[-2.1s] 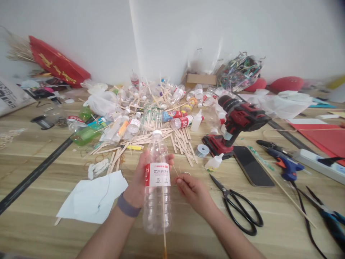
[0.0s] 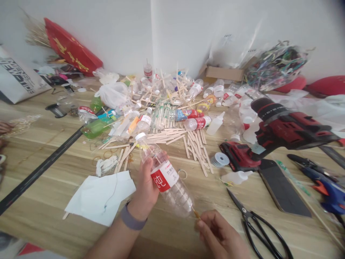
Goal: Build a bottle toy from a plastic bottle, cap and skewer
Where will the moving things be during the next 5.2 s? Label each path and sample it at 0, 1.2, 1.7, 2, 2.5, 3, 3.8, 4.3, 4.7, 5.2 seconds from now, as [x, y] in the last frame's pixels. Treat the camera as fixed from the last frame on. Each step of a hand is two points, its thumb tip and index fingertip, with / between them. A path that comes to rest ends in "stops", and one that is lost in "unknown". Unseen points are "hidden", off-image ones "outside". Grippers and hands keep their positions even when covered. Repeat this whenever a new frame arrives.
clear plastic bottle toy with red label and skewer: [166, 178] [166, 179] [166, 178] [171, 176] [171, 188] [161, 191] [135, 207] [137, 213] [139, 219] [142, 227]
white plastic pull ring on string: [182, 174] hidden hidden hidden [193, 164] [203, 178] [264, 209] [209, 204] [198, 207] [234, 216]
left hand: [152, 154]/[154, 149] [153, 154]/[158, 151] [153, 152]/[159, 150] [161, 159]/[165, 149] [169, 159]/[182, 161] [164, 170]/[177, 167] [135, 201]/[155, 171] unknown

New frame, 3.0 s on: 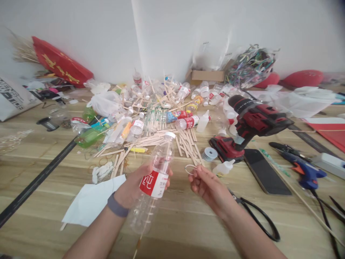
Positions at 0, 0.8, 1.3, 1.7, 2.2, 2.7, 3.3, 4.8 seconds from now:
clear plastic bottle toy with red label and skewer: [153, 186] [129, 202] [131, 206] [133, 211] [135, 217] [133, 211] [145, 213] [128, 207]
white plastic pull ring on string: [191, 170] [246, 191] [194, 190] [184, 193] [217, 198] [248, 194] [197, 191] [249, 194]
left hand: [154, 166]/[168, 163] [128, 195]/[148, 169] unknown
right hand: [197, 167]/[195, 177] [249, 188]/[251, 203] [196, 184]/[195, 201] [187, 189]/[186, 207] [221, 191]/[219, 209] [247, 188]/[246, 205] [198, 181]/[199, 200] [247, 186]/[248, 207]

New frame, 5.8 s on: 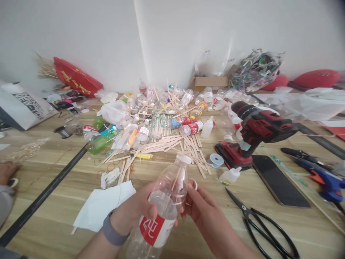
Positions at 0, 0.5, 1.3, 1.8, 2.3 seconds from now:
clear plastic bottle toy with red label and skewer: [159, 214] [151, 215] [147, 213] [134, 194] [151, 180]
white plastic pull ring on string: [193, 185] [207, 196] [230, 198] [223, 207] [195, 177]
left hand: [155, 214]/[181, 191] [147, 210]/[172, 187] [147, 204]/[170, 182] [117, 174]/[147, 158] [143, 166]/[152, 158]
right hand: [187, 182]/[181, 195] [199, 199]/[195, 206] [221, 200]/[212, 191] [212, 208]/[224, 226] [201, 227]/[194, 230]

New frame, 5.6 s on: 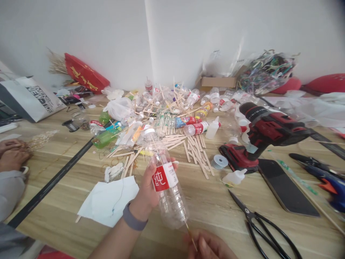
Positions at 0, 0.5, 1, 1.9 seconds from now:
clear plastic bottle toy with red label and skewer: [165, 180] [164, 179] [163, 179] [156, 198]
white plastic pull ring on string: hidden hidden [174, 157] [201, 191]
left hand: [156, 162]/[167, 156] [156, 161]/[169, 151] [154, 159]/[172, 158] [152, 182]/[174, 170]

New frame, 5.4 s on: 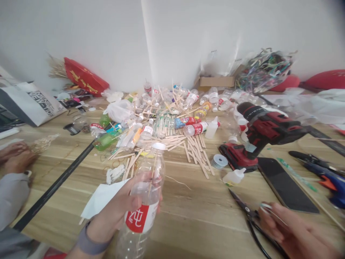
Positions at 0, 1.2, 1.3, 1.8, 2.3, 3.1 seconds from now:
clear plastic bottle toy with red label and skewer: [141, 209] [165, 187] [168, 189] [175, 187] [185, 187] [178, 181]
left hand: [140, 200]/[161, 179] [164, 174]/[177, 163] [166, 176]/[181, 166] [174, 173]/[187, 165] [181, 172]/[187, 160] [171, 165]/[178, 159]

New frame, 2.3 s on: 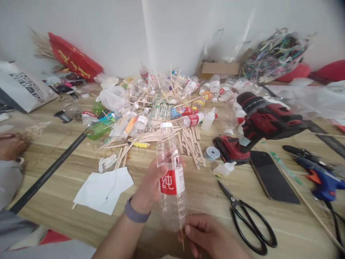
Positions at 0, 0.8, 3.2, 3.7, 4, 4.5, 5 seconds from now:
clear plastic bottle toy with red label and skewer: [171, 180] [165, 174] [164, 176] [162, 174] [160, 174] [160, 174] [152, 175]
white plastic pull ring on string: hidden hidden [177, 160] [177, 160] [176, 160] [175, 161] [187, 169]
left hand: [168, 166]/[177, 153] [159, 158]/[169, 152] [156, 158]/[165, 148] [153, 157]/[163, 149] [150, 155]/[165, 147] [157, 153]/[173, 146] [152, 162]/[171, 152]
right hand: [182, 226]/[180, 247] [176, 234]/[179, 234] [186, 243]/[187, 240] unknown

